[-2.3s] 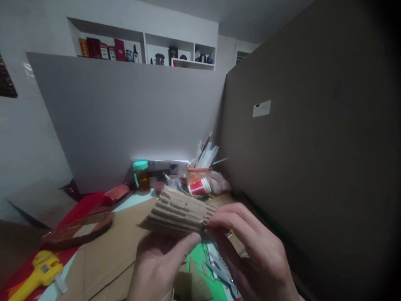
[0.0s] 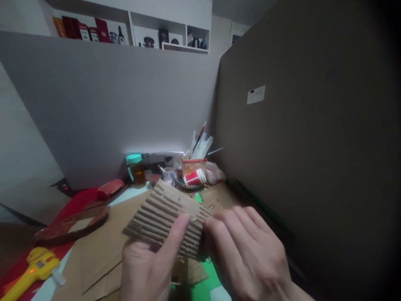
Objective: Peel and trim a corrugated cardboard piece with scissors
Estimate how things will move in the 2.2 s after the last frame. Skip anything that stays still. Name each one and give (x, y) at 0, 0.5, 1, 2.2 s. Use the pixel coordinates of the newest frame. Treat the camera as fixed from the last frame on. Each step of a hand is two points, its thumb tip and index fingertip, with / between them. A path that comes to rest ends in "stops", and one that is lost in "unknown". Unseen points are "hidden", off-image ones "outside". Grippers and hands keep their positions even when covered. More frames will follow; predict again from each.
corrugated cardboard piece: (170, 220) (170, 222) (178, 227) (188, 234)
left hand: (182, 212)/(183, 215) (179, 211)/(182, 216) (189, 215)/(186, 215) (187, 207)/(180, 196)
right hand: (214, 231)/(206, 231) (219, 231)/(211, 227) (233, 227)/(231, 240) (255, 269)/(254, 277)

